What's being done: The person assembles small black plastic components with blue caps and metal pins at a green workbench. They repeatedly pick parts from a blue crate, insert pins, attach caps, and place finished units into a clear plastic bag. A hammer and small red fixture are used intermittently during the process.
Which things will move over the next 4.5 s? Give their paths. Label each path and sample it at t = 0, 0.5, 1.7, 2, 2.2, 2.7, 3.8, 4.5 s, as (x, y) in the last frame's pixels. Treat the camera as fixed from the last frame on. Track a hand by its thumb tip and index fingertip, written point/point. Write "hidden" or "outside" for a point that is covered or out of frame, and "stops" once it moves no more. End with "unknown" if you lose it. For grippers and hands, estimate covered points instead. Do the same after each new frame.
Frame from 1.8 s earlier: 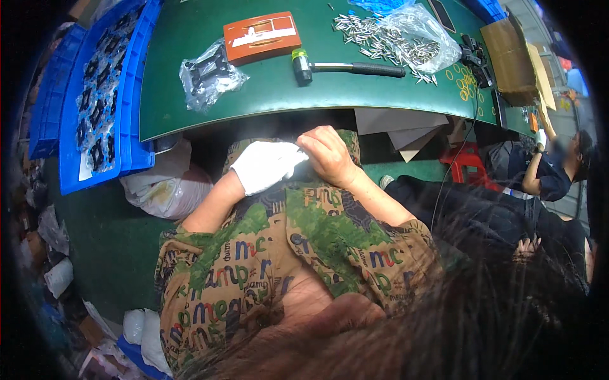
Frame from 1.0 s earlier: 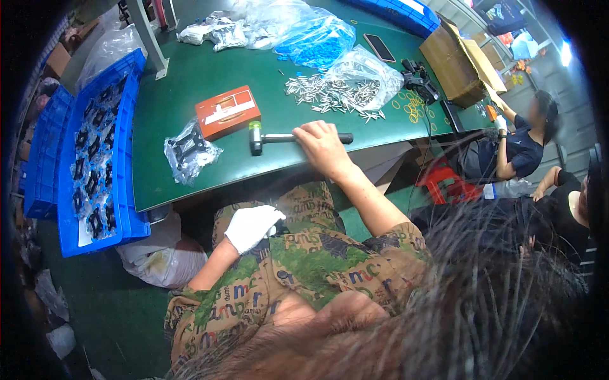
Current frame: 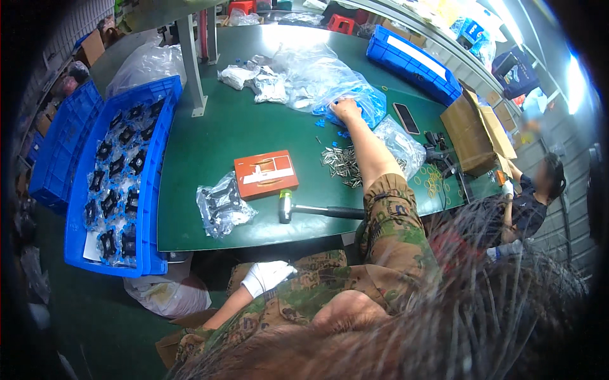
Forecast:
black four-armed bracket: hidden hidden hidden hidden (294, 273) (294, 275) (295, 279) (286, 301)
clear plastic bag of blue caps: (352, 100) (345, 107) (355, 122) stops
handful of small blue caps: (335, 112) (331, 130) (315, 150) stops
small blue cap: hidden hidden hidden (315, 196) (300, 265) (299, 271) (301, 278) hidden
left hand: (288, 272)/(290, 274) (296, 268)/(298, 270) (293, 264)/(294, 269) (293, 270)/(290, 276) (293, 278)/(292, 285) (296, 287)/(295, 285) (299, 290)/(291, 290) (290, 292)/(292, 295)
right hand: (330, 102)/(340, 98) (331, 125)/(332, 120) (319, 186)/(321, 180) (316, 204)/(321, 201) (308, 268)/(307, 263) (306, 274)/(307, 271) (307, 279)/(309, 276) (298, 298)/(310, 298)

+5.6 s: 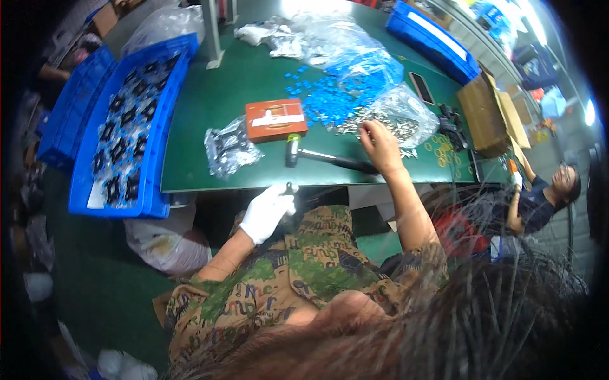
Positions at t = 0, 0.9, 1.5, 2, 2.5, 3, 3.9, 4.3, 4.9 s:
black four-armed bracket: (287, 195) (290, 199) hidden hidden hidden hidden (294, 231) (290, 232) (290, 241)
small metal pin: (361, 132) (303, 160) hidden hidden hidden hidden (293, 213) hidden hidden
left hand: (289, 201)/(294, 191) (291, 197)/(299, 194) (301, 203)/(303, 210) (309, 208)/(311, 213) (306, 211)/(310, 217) (303, 216)/(307, 222) (294, 222)/(291, 231) (287, 222)/(293, 226) (285, 240)/(295, 239)
right hand: (362, 131)/(364, 126) (313, 164)/(304, 161) (312, 168)/(305, 165) (314, 192)/(309, 193) (308, 202)/(303, 200) (311, 212)/(305, 203) (300, 214)/(295, 208) (300, 217)/(290, 208) (296, 224)/(292, 217)

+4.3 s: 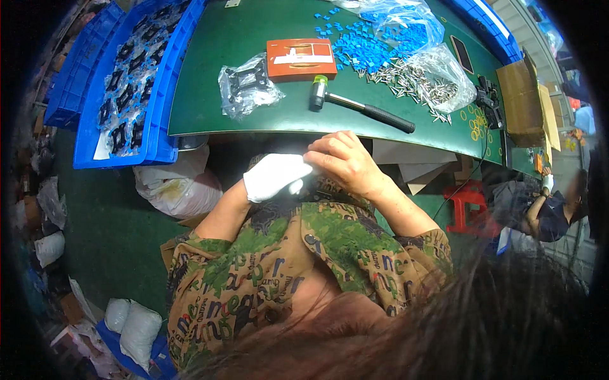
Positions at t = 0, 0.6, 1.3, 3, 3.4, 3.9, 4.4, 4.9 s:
black four-armed bracket: (307, 182) (305, 192) (304, 194) hidden hidden (308, 189) (311, 194) (305, 202)
small blue cap: hidden hidden hidden (353, 83) (340, 114) (315, 173) (315, 180) (316, 174)
left hand: (305, 171)/(311, 176) (301, 191)/(311, 191) (302, 187)/(313, 190) (311, 180)/(313, 189) (309, 178)/(311, 188) (311, 187)/(309, 192) (310, 195)/(307, 197) (309, 197)/(312, 201)
right hand: (320, 167)/(310, 156) (315, 174)/(311, 167) (310, 173)/(307, 168) (356, 77)/(367, 79) (352, 84)/(364, 85) (323, 177)/(325, 173) (320, 184)/(325, 183) (314, 192)/(331, 200)

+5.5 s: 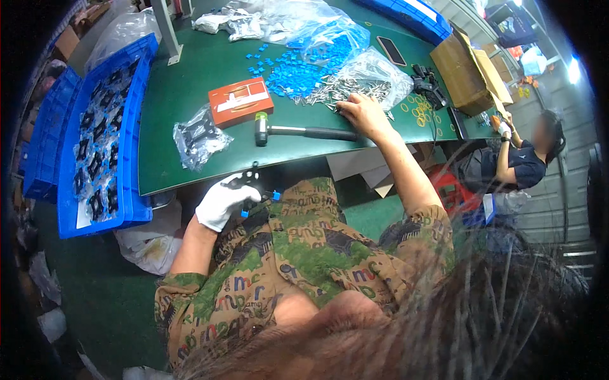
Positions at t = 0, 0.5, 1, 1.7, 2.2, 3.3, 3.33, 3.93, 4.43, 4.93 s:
black four-armed bracket: (252, 189) (268, 187) (270, 197) (275, 193) (275, 197) (270, 212) (273, 213) hidden hidden hidden
small blue cap: (245, 214) (257, 207) hidden hidden hidden hidden hidden hidden hidden hidden
small blue cap: (276, 196) (292, 196) (285, 216) (277, 216) hidden hidden hidden hidden hidden hidden
small blue cap: hidden hidden hidden hidden hidden hidden hidden (305, 90) (296, 108) (300, 116)
small metal pin: hidden hidden (340, 107) (270, 173) hidden hidden hidden hidden hidden hidden
left hand: (247, 192)/(255, 185) (251, 179)/(264, 165) (267, 186)/(277, 179) (272, 183)/(270, 181) (272, 186)/(270, 180) (271, 217)/(276, 214) (272, 217)/(277, 214) (273, 213)/(279, 213) stops
right hand: (343, 112)/(340, 105) (345, 115)/(345, 112) (339, 111)/(339, 107) (279, 179)/(276, 171) (270, 180)/(267, 171) (299, 148)/(295, 141) (306, 129)/(304, 121) (304, 94)/(305, 85) (302, 114)/(296, 107) (309, 108)/(308, 103)

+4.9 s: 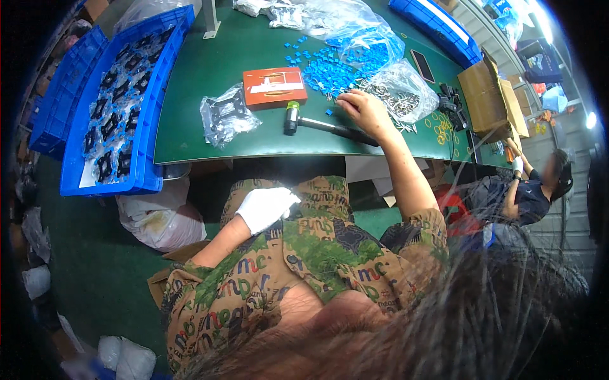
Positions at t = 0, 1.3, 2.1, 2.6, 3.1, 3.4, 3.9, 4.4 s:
black four-armed bracket: hidden hidden (292, 217) (259, 184) (288, 182) (294, 186) (294, 187) (291, 191)
small blue cap: hidden hidden hidden (271, 201) (290, 203) (295, 208) hidden hidden
small blue cap: (329, 112) (296, 195) (285, 179) (278, 168) (311, 177) (317, 183) (290, 207) (283, 214)
small metal pin: hidden hidden hidden hidden hidden (376, 113) (299, 168) (293, 172)
left hand: (289, 202)/(295, 205) (294, 208)/(292, 210) (294, 215)/(293, 217) (251, 191)/(262, 169) (286, 177)/(291, 172) (294, 178)/(297, 174) (294, 179)/(295, 171) (290, 183)/(291, 183)
right hand: (341, 106)/(340, 101) (303, 198)/(305, 196) (298, 206)/(305, 205) (351, 129)/(350, 122) (376, 123)/(375, 119) (379, 118)/(379, 115) (304, 176)/(304, 165) (298, 171)/(295, 164)

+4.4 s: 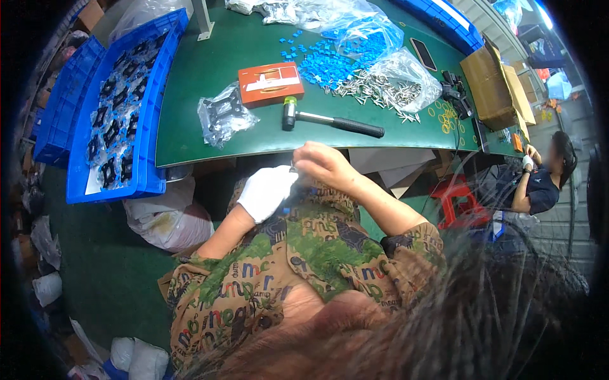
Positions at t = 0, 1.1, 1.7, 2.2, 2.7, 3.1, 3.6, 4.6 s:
black four-armed bracket: (293, 187) (294, 203) (294, 203) (296, 206) (299, 209) (299, 210) (299, 214) (253, 131)
small blue cap: (285, 210) (309, 215) (310, 215) (311, 216) (313, 218) (313, 219) hidden hidden
small blue cap: hidden hidden (350, 75) (335, 107) (316, 149) (299, 189) hidden hidden
left hand: (291, 178)/(293, 179) (287, 199)/(292, 201) (289, 201)/(294, 200) (291, 202)/(294, 201) (294, 201)/(290, 202) (296, 201)/(290, 203) (295, 211)/(294, 213) (244, 132)/(252, 120)
right hand: (298, 167)/(295, 159) (323, 146)/(318, 139) (349, 78)/(352, 74) (293, 185)/(291, 179) (306, 191)/(305, 186) (305, 192)/(305, 191) (305, 200)/(310, 201) (327, 131)/(332, 116)

